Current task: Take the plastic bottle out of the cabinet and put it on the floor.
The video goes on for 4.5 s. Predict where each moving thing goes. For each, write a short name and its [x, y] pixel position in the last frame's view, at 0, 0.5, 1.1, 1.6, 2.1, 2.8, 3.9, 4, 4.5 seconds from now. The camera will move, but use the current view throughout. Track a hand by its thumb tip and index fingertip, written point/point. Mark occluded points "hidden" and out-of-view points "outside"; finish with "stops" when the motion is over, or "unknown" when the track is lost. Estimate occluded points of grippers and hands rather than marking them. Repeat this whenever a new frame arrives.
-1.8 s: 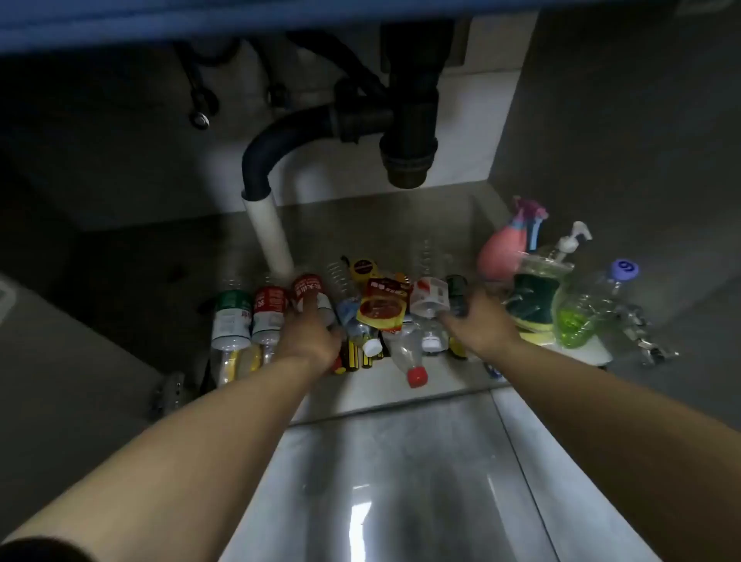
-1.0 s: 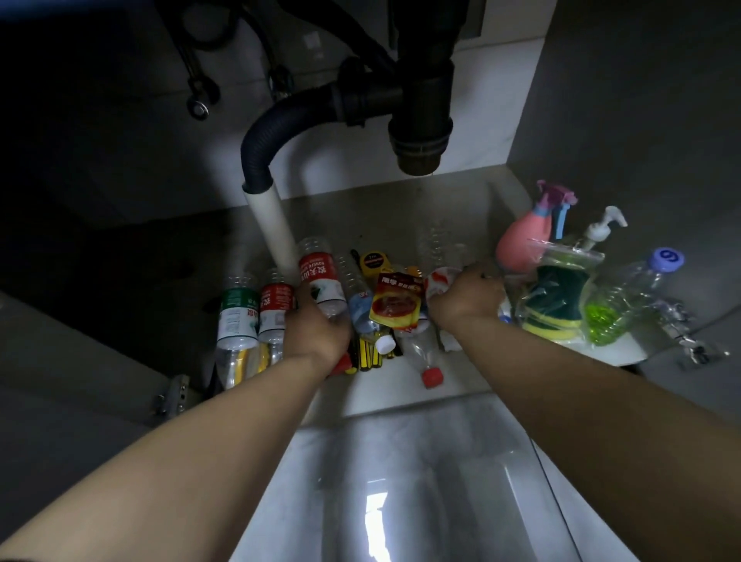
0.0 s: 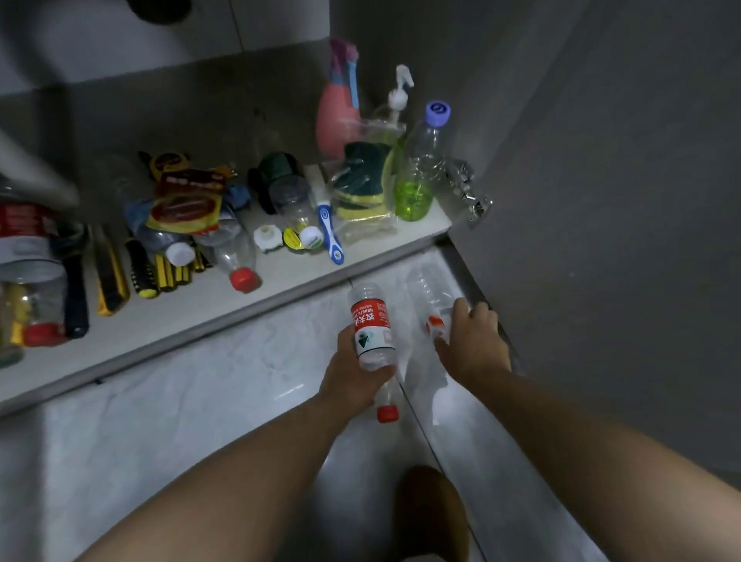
red-label water bottle with red cap: [374, 344] [414, 314] [447, 286] [430, 282] stops
clear bottle with white and red label: [437, 319] [447, 302] [465, 289] stops
red-label water bottle with red cap: [31, 261] [31, 261] [31, 261] [31, 261] [31, 261] [20, 247] [150, 242] [234, 282] [357, 345]
dark-green-label bottle with white cap: [285, 185] [285, 185] [285, 185] [285, 185] [285, 185] [249, 144] [294, 231] [336, 272] [406, 318]
left hand: [400, 362]/[365, 324] [414, 348]/[402, 307] [394, 325]/[398, 296] [311, 332]/[334, 316] [164, 277]/[191, 263] [67, 281]/[64, 253] [166, 279]/[102, 203] [253, 343]/[217, 253] [380, 372]/[350, 329]
right hand: [438, 329]/[460, 303] [449, 371]/[448, 323] [449, 360]/[437, 313] [419, 354]/[412, 319] [301, 262]/[297, 227] [240, 199]/[284, 165] [313, 304]/[327, 227] [356, 343]/[369, 271] [412, 361]/[428, 313]

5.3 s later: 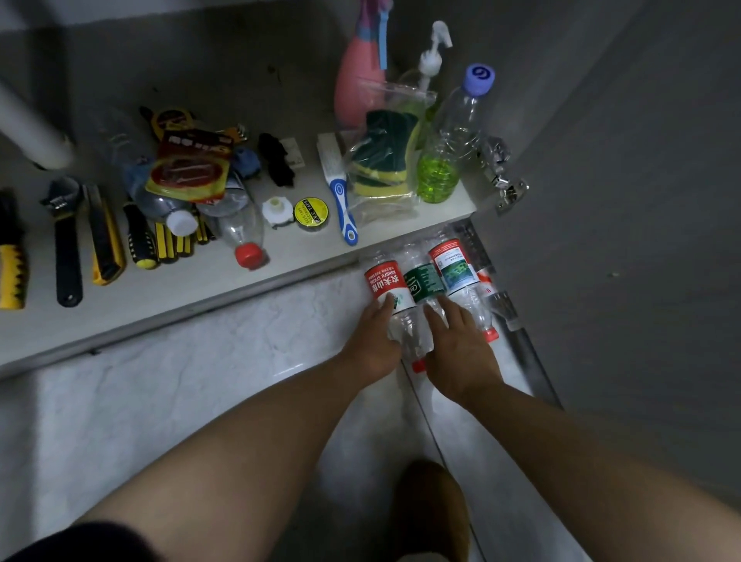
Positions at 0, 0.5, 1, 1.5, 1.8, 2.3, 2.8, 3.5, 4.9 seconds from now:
red-label water bottle with red cap: [396, 305] [392, 306] [380, 305] stops
dark-green-label bottle with white cap: [426, 285] [423, 287] [393, 320] stops
green-label water bottle with green cap: outside outside outside outside outside outside [221, 261] [325, 341] [325, 328]
blue-label bottle with white cap: [144, 183] [144, 183] [144, 183] [144, 183] [134, 177] [122, 173] [328, 252] [370, 332] [361, 329]
left hand: [397, 341]/[388, 293] [369, 340]/[380, 291] [94, 276]/[127, 247] outside outside outside [213, 291]/[173, 222] [338, 349]/[304, 329] [310, 349]/[318, 327]
right hand: [417, 362]/[428, 298] [415, 356]/[410, 311] [283, 280]/[260, 263] [165, 219]/[153, 177] [111, 188]/[114, 140] [91, 201]/[125, 143] [301, 279]/[337, 235] [357, 355]/[386, 313] [358, 355]/[347, 303]

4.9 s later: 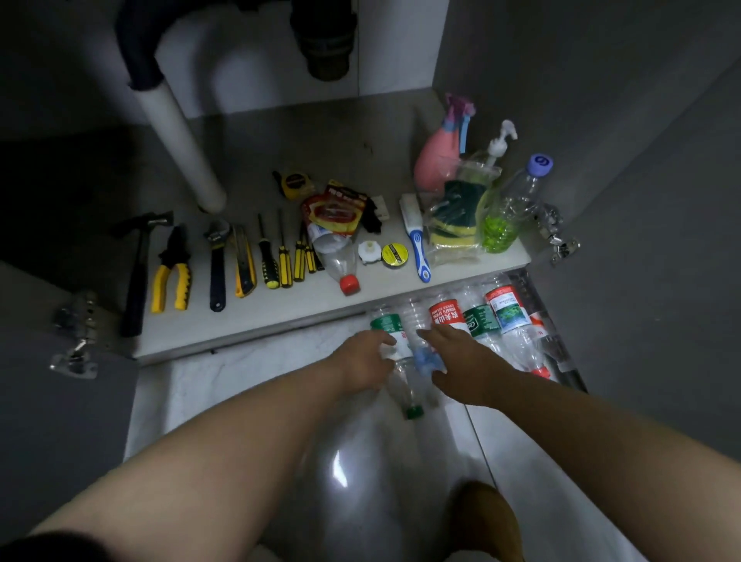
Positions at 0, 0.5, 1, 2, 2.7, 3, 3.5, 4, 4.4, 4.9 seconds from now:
red-label water bottle with red cap: [333, 247] [330, 245] [329, 233] [355, 323] [362, 362] [363, 361] [364, 361] [361, 349] [357, 371] [357, 371]
red and yellow packet: [336, 210] [336, 210] [333, 209] [438, 280] [449, 352] [459, 338] [473, 315] [478, 321] stops
left hand: [391, 363]/[395, 347] [339, 259]/[310, 235] [352, 246]/[316, 229] [362, 366]/[348, 336] [376, 396]/[349, 367] [380, 402]/[351, 361] [379, 384]/[363, 356] [390, 363]/[370, 341] [291, 289]/[293, 296] [371, 273]/[378, 271]
right hand: [430, 372]/[421, 329] [369, 272]/[363, 247] [328, 237]/[335, 188] [443, 305]/[432, 257] [449, 370]/[444, 339] [467, 361]/[463, 321] [486, 345]/[479, 307] [442, 355]/[423, 325] [362, 312]/[352, 297] [515, 203]/[515, 154]

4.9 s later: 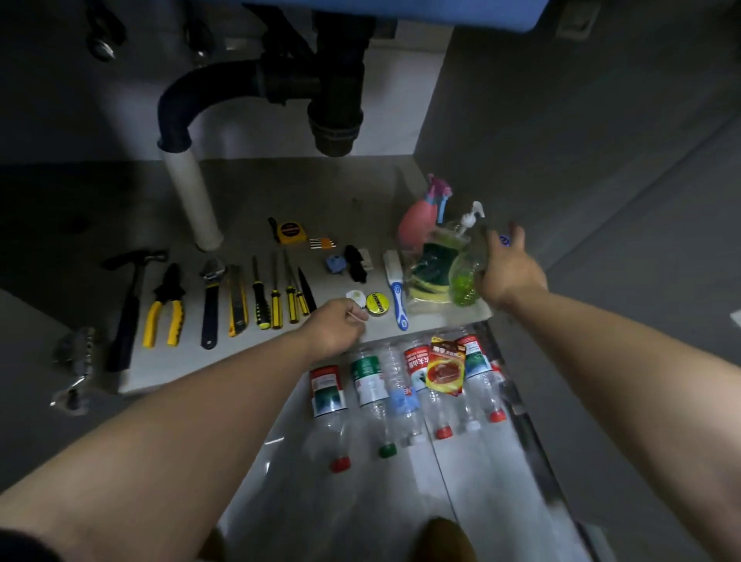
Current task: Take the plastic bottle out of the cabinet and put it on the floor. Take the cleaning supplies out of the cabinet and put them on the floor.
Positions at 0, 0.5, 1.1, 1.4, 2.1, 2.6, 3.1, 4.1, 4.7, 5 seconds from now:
purple-capped bottle of green liquid: [476, 273] [473, 297] [318, 374] [281, 394] [305, 376] [307, 383] stops
bagged green and yellow sponges: [435, 268] [435, 268] [435, 268] [435, 268] [432, 272] [449, 274] [445, 326] [395, 327] [398, 326] [414, 318]
left hand: [360, 322]/[365, 320] [392, 326]/[396, 315] [338, 388]/[327, 344] [295, 397]/[279, 374] [322, 382]/[304, 362] [318, 414]/[293, 410] [445, 312]/[443, 319] [374, 278]/[363, 309] [403, 309]/[374, 310] [453, 323]/[398, 306]
right hand: [482, 273]/[483, 234] [484, 279]/[491, 267] [373, 330]/[375, 333] [417, 316]/[419, 320] [420, 268]/[429, 286] [438, 284]/[441, 292] [480, 357]/[444, 336] [425, 342]/[401, 323] [433, 344]/[412, 329] [445, 344]/[428, 326]

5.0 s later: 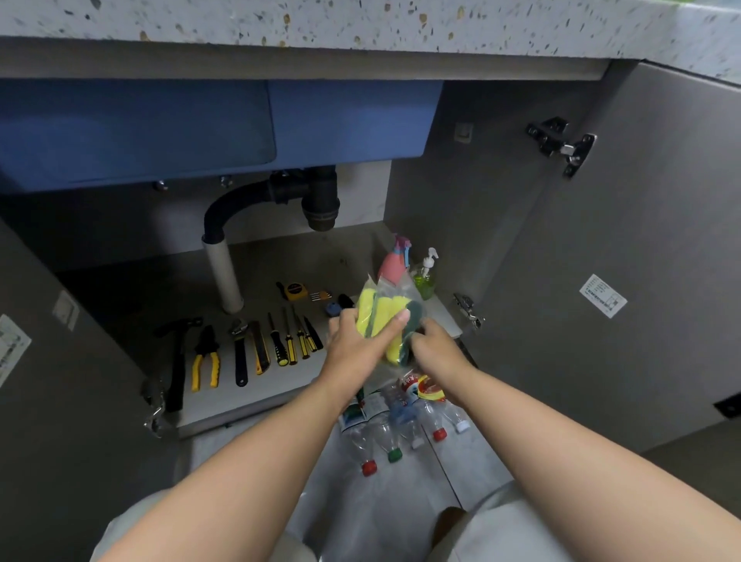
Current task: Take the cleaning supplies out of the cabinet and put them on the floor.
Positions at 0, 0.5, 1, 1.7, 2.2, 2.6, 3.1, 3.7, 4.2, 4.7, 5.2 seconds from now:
bagged green and yellow sponges: [387, 320] [427, 339] [443, 390] [441, 464] stops
pink spray bottle: [394, 265] [394, 265] [394, 265] [394, 265] [394, 265] [394, 265] [393, 274] [372, 333] [362, 325] [378, 332] [404, 377]
clear pump bottle of green liquid: [424, 280] [424, 280] [424, 280] [424, 280] [424, 280] [424, 280] [424, 280] [424, 280] [416, 280] [435, 316] [505, 432]
left hand: [402, 308]/[375, 312] [428, 339]/[413, 331] [410, 372]/[404, 381] [402, 429]/[400, 430] [389, 358]/[389, 358] [358, 309]/[368, 310] [351, 310]/[363, 309] [391, 318]/[377, 310] [374, 306]/[361, 303] [399, 314]/[386, 308] [442, 367]/[419, 348]
right hand: [409, 333]/[398, 325] [433, 339]/[422, 342] [442, 393]/[442, 393] [441, 461]/[441, 485] [421, 366]/[424, 374] [405, 277]/[412, 253] [401, 249]/[399, 245] [395, 279]/[398, 287] [424, 264]/[423, 247] [452, 278]/[456, 287] [519, 399]/[514, 401]

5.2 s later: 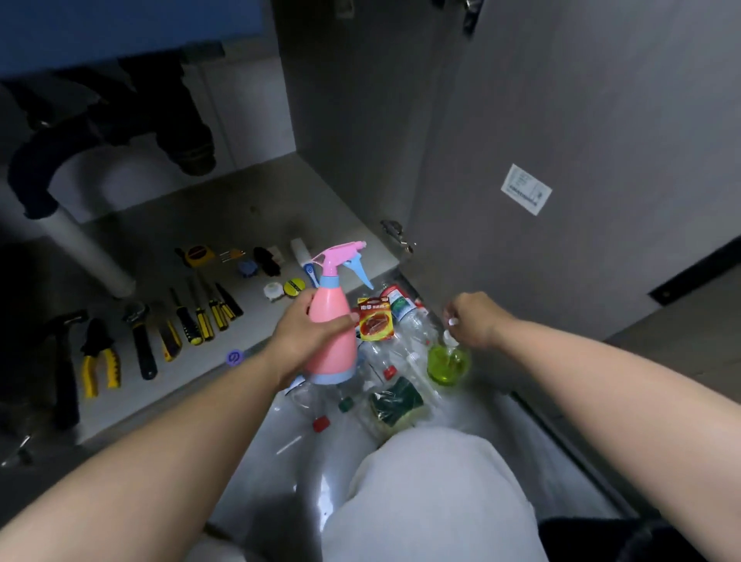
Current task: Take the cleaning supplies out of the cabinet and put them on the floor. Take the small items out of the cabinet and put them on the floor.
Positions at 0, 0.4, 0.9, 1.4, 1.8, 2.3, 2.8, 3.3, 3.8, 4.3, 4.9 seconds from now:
pink spray bottle: [330, 328] [337, 343] [343, 352] [334, 364] [461, 399] [471, 404] stops
blue and white scrub brush: [306, 262] [306, 262] [306, 262] [306, 262] [306, 262] [306, 262] [306, 262] [306, 262] [307, 268] [261, 271] [185, 353]
left hand: [358, 312]/[332, 294] [359, 335]/[340, 310] [366, 349]/[348, 317] [344, 376]/[333, 331] [384, 357]/[382, 341] [366, 355]/[366, 345] [327, 346]/[330, 335] [237, 322]/[241, 315] [242, 316]/[251, 313] [254, 275]/[250, 277] [191, 339]/[191, 331]
right hand: [454, 325]/[450, 328] [459, 358]/[447, 351] [431, 319]/[440, 334] [352, 329]/[356, 330] [468, 374]/[483, 386] [492, 394]/[502, 394] [440, 349]/[447, 342] [332, 300]/[336, 293] [313, 303]/[325, 290] [278, 311]/[282, 306] [291, 306]/[281, 282]

